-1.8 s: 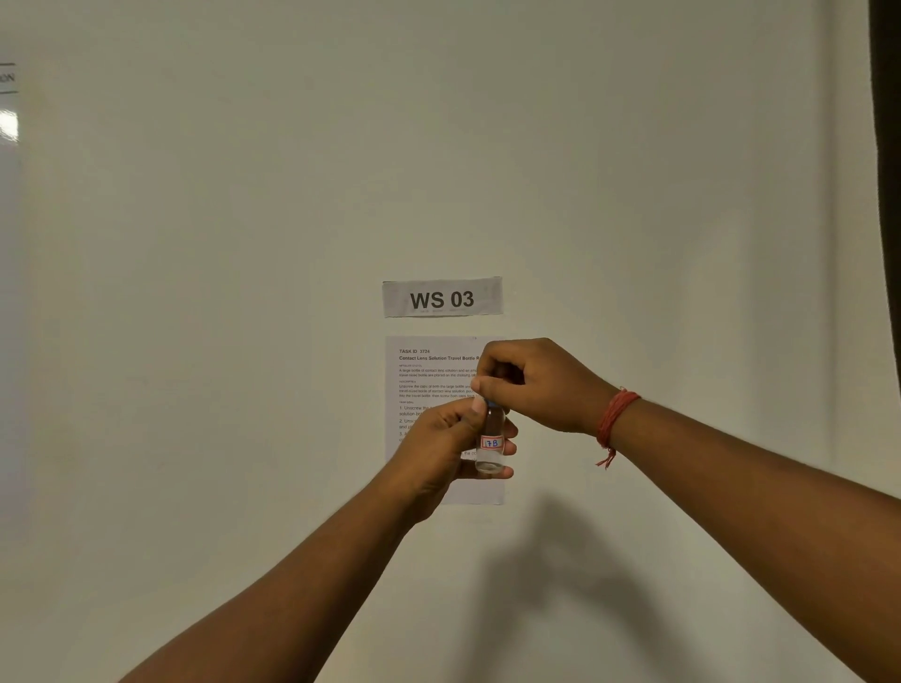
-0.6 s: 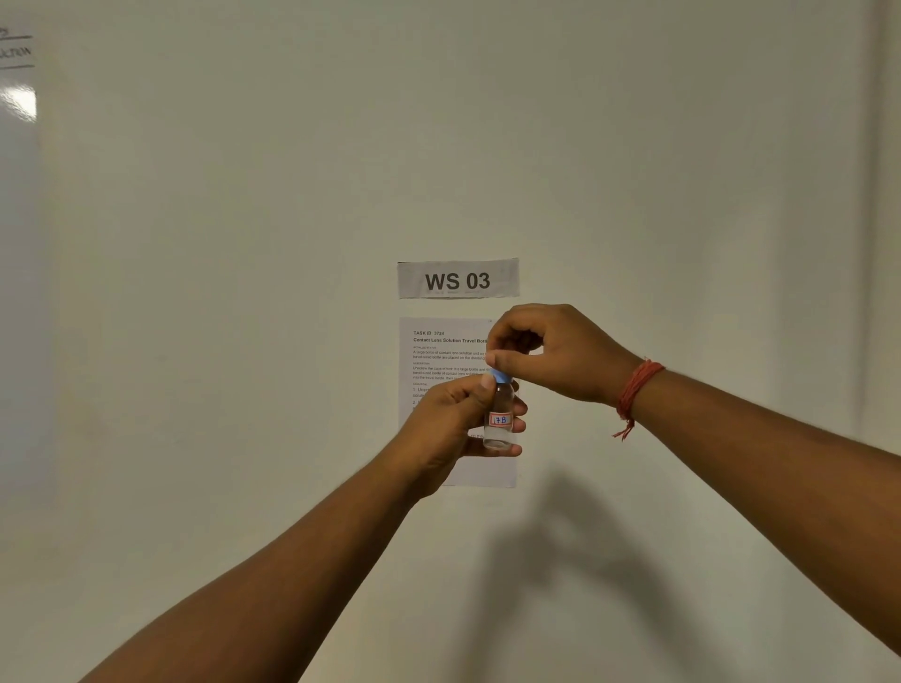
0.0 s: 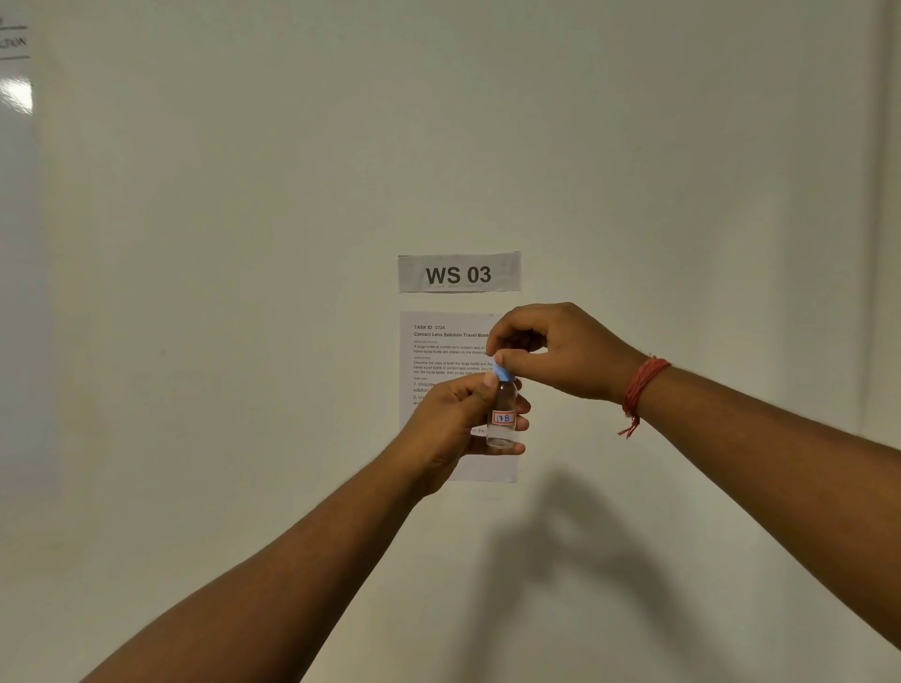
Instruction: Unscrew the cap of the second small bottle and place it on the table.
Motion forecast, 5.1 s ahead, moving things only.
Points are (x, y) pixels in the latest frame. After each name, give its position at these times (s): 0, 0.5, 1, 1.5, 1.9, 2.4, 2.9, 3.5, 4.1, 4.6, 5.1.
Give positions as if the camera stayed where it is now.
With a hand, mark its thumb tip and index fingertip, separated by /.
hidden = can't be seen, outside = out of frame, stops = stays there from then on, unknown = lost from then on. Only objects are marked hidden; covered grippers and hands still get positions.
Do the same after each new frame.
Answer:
small clear labeled bottle: (503, 415) (501, 417) (501, 421) (500, 422) (501, 424) (504, 425) (503, 425) (503, 426) (502, 439) (493, 568) outside
small blue cap: (503, 372) (503, 372) (504, 377) (503, 380) (502, 378) (504, 379) (503, 379) (503, 379) (511, 387) (539, 528) outside
left hand: (497, 373)/(519, 391) (496, 377)/(519, 393) (496, 377)/(520, 397) (493, 379)/(518, 399) (494, 383)/(521, 401) (497, 385)/(523, 400) (497, 385)/(521, 401) (497, 387)/(521, 402) (495, 401)/(518, 413) (487, 533)/(506, 539) outside
right hand: (500, 352)/(490, 350) (499, 350)/(496, 349) (495, 354)/(498, 354) (491, 355)/(496, 355) (497, 357)/(495, 353) (506, 363)/(493, 355) (506, 362)/(495, 356) (504, 359)/(499, 352) (509, 371)/(510, 370) (541, 516)/(538, 513) outside

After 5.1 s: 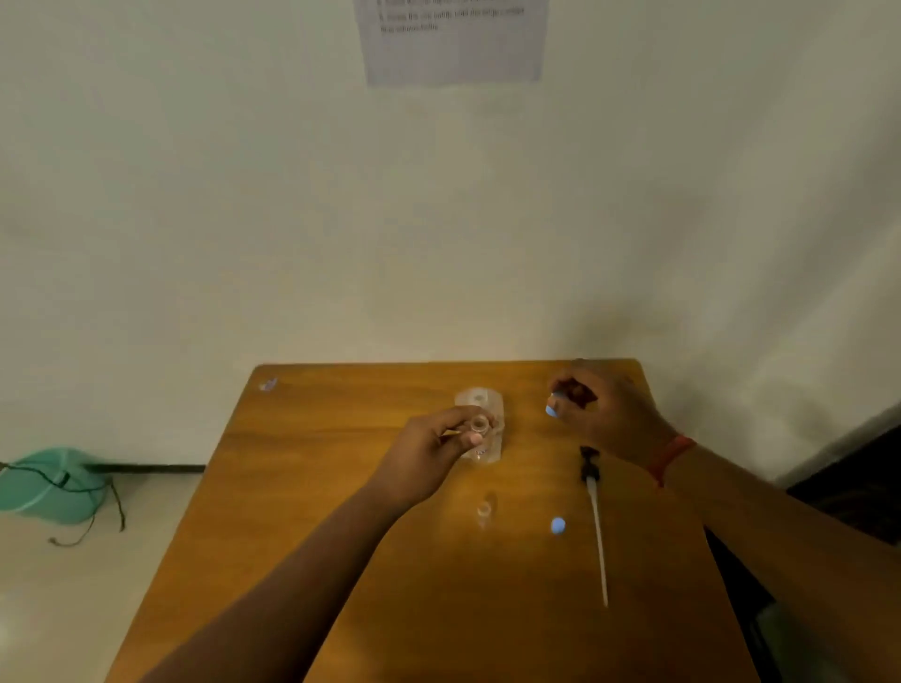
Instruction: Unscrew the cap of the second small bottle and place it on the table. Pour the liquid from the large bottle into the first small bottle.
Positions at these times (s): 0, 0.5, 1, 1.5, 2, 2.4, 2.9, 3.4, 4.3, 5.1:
small clear labeled bottle: (479, 432) (480, 554) (478, 596) stops
small blue cap: (552, 410) (553, 542) (562, 601) (562, 605) stops
small clear labeled bottle: (484, 515) (484, 515) (484, 515) (484, 515) (484, 515) (484, 515) (484, 515) (484, 515) (482, 514) (488, 468)
large clear solution bottle: (480, 415) (480, 415) (480, 415) (480, 415) (480, 415) (480, 415) (480, 415) (480, 415) (475, 422) (518, 410)
left hand: (474, 434)/(489, 422) (472, 562)/(489, 543) (467, 597)/(484, 573) (468, 601)/(485, 577) (471, 605)/(485, 573) (470, 608)/(480, 573) (448, 565)/(447, 542) (483, 533)/(486, 495) (480, 526)/(488, 504) (485, 466)/(491, 454)
right hand: (555, 402)/(554, 395) (548, 546)/(546, 536) (554, 601)/(551, 589) (555, 608)/(551, 597) (554, 614)/(549, 591) (552, 618)/(546, 586) (560, 571)/(569, 546) (498, 450)/(518, 402) (480, 445)/(478, 397) (521, 412)/(525, 361)

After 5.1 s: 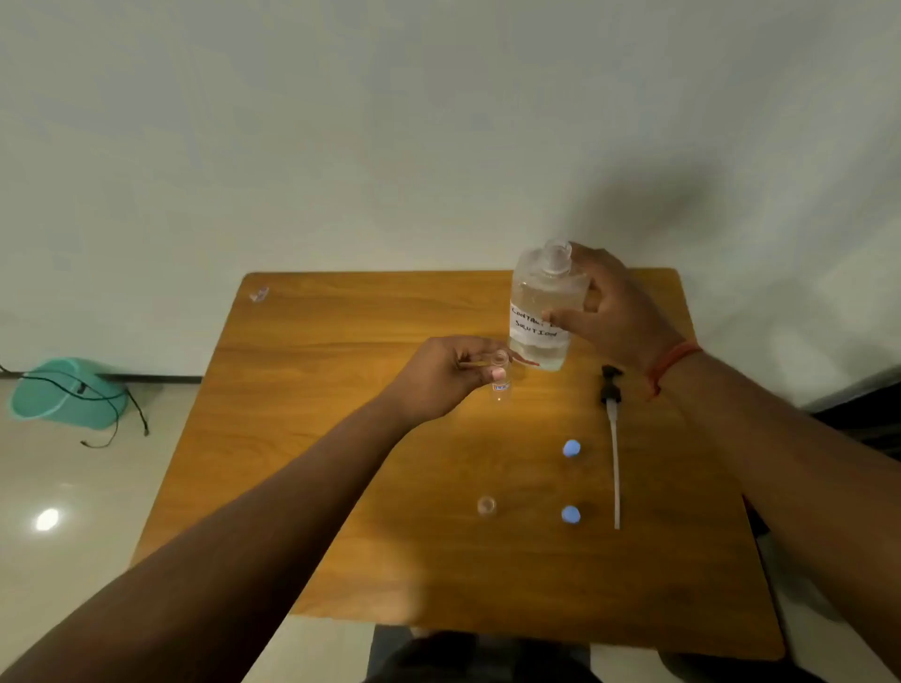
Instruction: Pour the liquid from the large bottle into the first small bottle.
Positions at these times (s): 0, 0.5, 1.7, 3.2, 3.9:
small clear labeled bottle: (500, 377) outside hidden hidden hidden
large clear solution bottle: (545, 307) outside hidden hidden hidden
left hand: (496, 373)/(504, 359) outside unknown
right hand: (543, 311)/(552, 246) outside unknown

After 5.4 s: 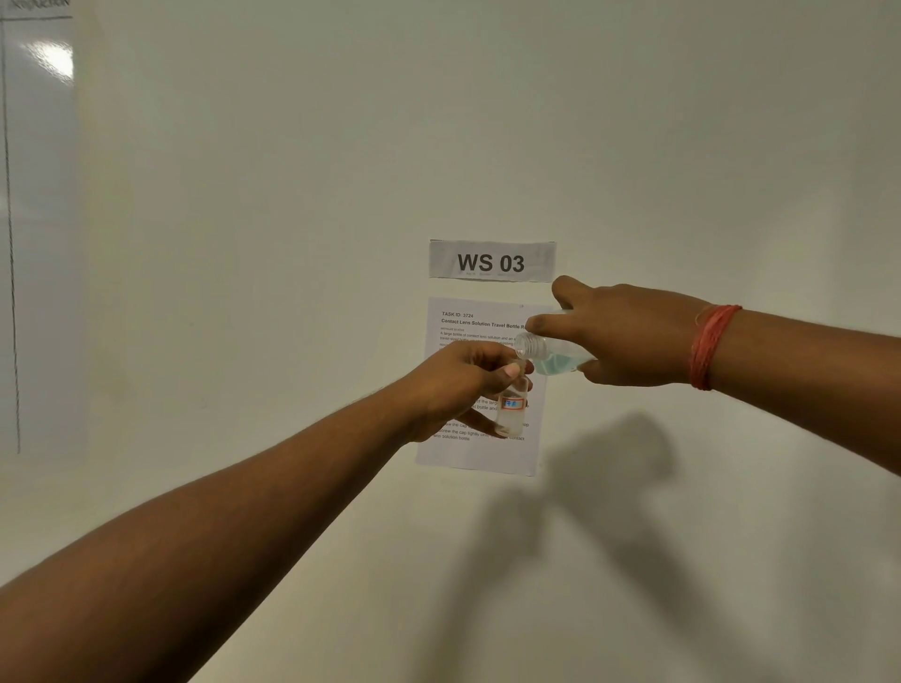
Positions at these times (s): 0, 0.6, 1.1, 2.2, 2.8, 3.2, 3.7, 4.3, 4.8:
left hand: (515, 368)/(528, 377) (512, 371)/(524, 380) (509, 370)/(523, 380) (500, 373)/(514, 380) stops

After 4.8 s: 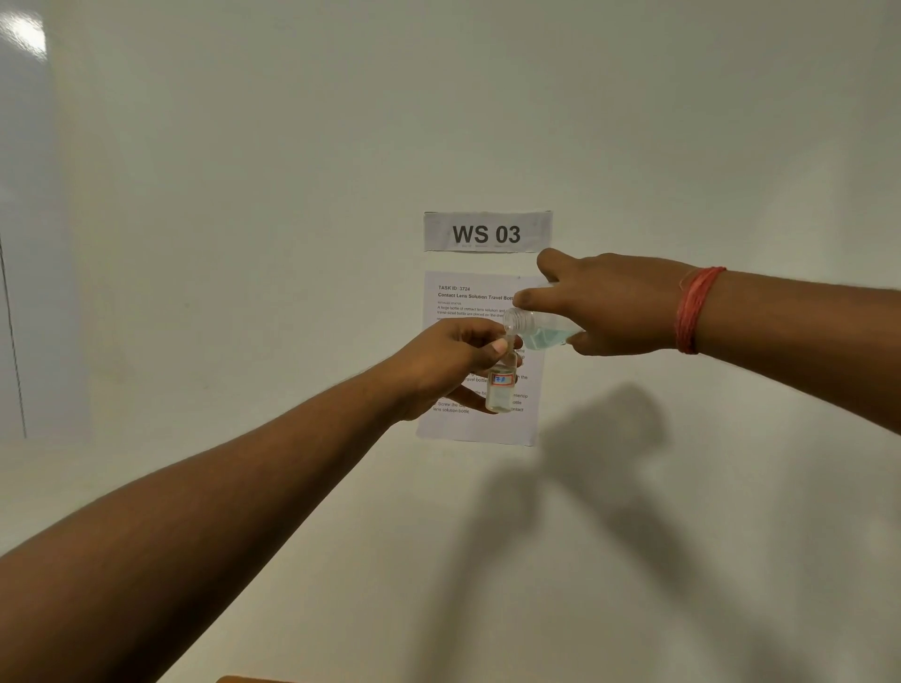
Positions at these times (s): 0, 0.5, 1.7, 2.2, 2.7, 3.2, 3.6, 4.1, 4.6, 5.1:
small clear labeled bottle: (501, 377) (501, 379) (502, 383) (500, 381) (498, 383) (501, 386) (505, 387) (505, 401) (504, 458) (491, 557)
large clear solution bottle: (552, 331) (552, 332) (553, 336) (553, 332) (552, 332) (555, 335) (560, 339) (567, 362) (574, 443) (537, 559)
left hand: (502, 344)/(516, 345) (501, 346)/(516, 348) (502, 348)/(517, 350) (501, 345)/(515, 346) (498, 345)/(515, 349) (502, 348)/(516, 351) (506, 351)/(521, 354) (507, 365)/(519, 372) (506, 423)/(517, 422) (490, 526)/(504, 527)
right hand: (570, 331)/(515, 289) (570, 333)/(515, 288) (571, 337)/(516, 292) (572, 333)/(513, 289) (571, 333)/(511, 288) (574, 337)/(514, 292) (577, 342)/(518, 293) (571, 372)/(525, 316) (553, 451)/(526, 386) (521, 551)/(523, 491)

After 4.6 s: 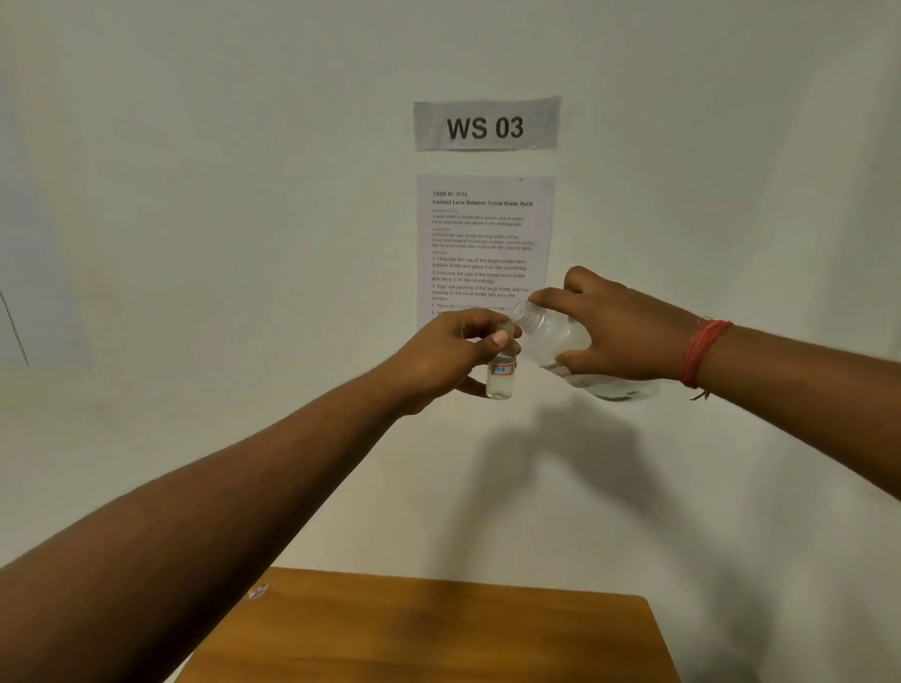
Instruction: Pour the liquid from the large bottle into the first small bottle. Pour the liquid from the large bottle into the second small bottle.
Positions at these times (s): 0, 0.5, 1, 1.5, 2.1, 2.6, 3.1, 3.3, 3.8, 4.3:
small clear labeled bottle: (501, 366) (488, 461) (473, 593) outside outside outside stops
large clear solution bottle: (574, 349) (533, 463) (495, 585) (484, 641) (484, 658) stops
left hand: (504, 330)/(515, 331) (487, 433)/(502, 434) (471, 575)/(484, 572) outside/(481, 673) outside outside outside outside outside outside
right hand: (552, 358)/(525, 293) (518, 456)/(521, 402) (487, 582)/(489, 529) (484, 661)/(486, 598) (485, 678)/(487, 614) (487, 679)/(487, 616) outside/(491, 615) outside/(493, 615) outside/(529, 648) outside/(530, 681)

